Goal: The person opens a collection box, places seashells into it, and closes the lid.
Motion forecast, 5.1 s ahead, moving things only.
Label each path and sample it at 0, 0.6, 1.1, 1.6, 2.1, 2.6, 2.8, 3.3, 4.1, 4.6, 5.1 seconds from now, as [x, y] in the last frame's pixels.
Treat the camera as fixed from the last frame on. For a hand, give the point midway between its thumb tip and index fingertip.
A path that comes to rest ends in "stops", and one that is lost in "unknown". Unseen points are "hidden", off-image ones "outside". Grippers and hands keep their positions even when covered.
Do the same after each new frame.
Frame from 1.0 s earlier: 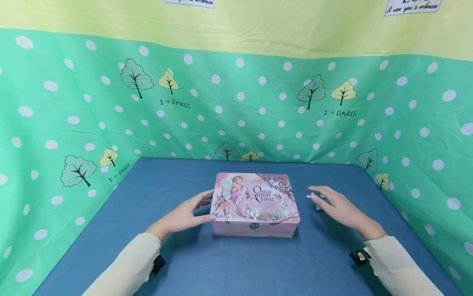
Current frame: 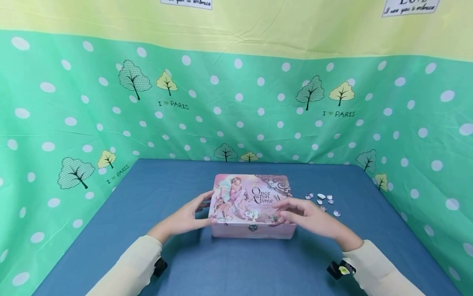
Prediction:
right hand: [275, 212] [262, 242] [256, 244] [255, 242] [256, 242] [252, 242] [250, 241] [247, 241] [248, 229] [249, 224] [254, 216]

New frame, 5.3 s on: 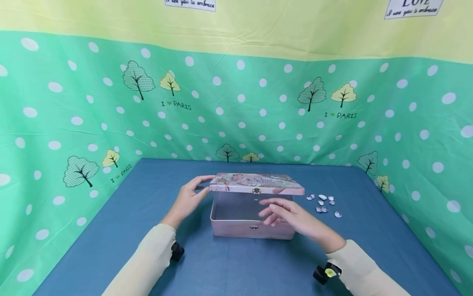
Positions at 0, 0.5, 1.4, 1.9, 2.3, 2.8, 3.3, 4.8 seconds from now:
pink tin box with hinged lid: [256, 203] [255, 201] [255, 190] [255, 186] [254, 185] [253, 186] [254, 189] [254, 194]
left hand: [209, 182] [210, 173] [209, 160] [211, 155] stops
right hand: [261, 206] [288, 187] [292, 166] [288, 163] [285, 161] [283, 160] [283, 163] [287, 172]

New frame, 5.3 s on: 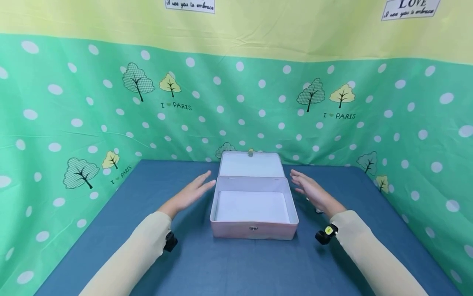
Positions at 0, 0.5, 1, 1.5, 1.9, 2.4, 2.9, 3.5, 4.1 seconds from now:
white seashell: hidden hidden hidden [322, 196] [321, 197] [322, 195] [317, 183] [287, 173] [257, 177]
left hand: [208, 177] [216, 201] unknown
right hand: [290, 174] [294, 176] [304, 186] [318, 196] [319, 199] [319, 198] [313, 184] [283, 175] [252, 180]

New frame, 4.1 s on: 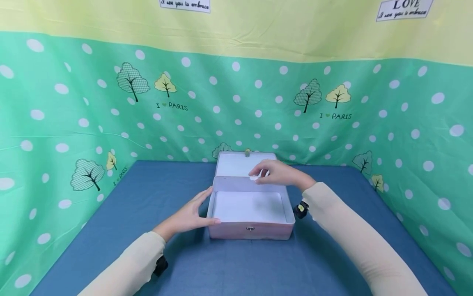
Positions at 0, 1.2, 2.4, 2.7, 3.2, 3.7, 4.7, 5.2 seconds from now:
white seashell: [253, 178] [232, 192] [225, 203] stops
small purple-white seashell: [305, 199] [305, 199] [305, 199] [305, 199] [305, 199] [305, 199] [302, 194] [297, 184]
right hand: [249, 180] [227, 195] [257, 183] [275, 184] [297, 189] [302, 199] [299, 194] [293, 185]

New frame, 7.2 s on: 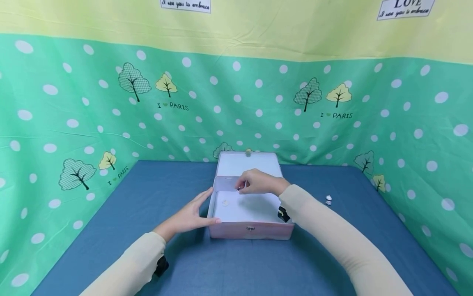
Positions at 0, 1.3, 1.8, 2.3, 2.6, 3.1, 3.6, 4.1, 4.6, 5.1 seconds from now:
small purple-white seashell: [239, 191] [234, 201] stops
small purple-gray seashell: [309, 197] [309, 197] [309, 197] [309, 197] [309, 197] [309, 197] [309, 190] [302, 178] [282, 173] [262, 180]
right hand: [234, 192] [255, 181] [282, 181] [301, 193] [305, 198] [306, 199] [306, 190] [297, 179] [278, 176] [257, 183]

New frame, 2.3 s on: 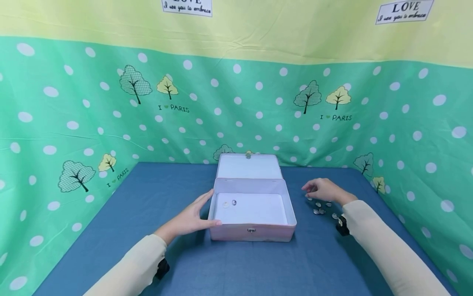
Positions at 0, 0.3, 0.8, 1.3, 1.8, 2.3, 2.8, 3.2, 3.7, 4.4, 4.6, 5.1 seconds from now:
small purple-gray seashell: [310, 198] [310, 198] [310, 198] [310, 191] [302, 180] [282, 175] [263, 181] [249, 189] [240, 199] [241, 209] stops
right hand: [301, 194] [305, 200] [306, 200] [306, 192] [297, 180] [278, 178] [258, 184] [244, 192] [235, 202] [234, 200] [238, 193] [261, 187]

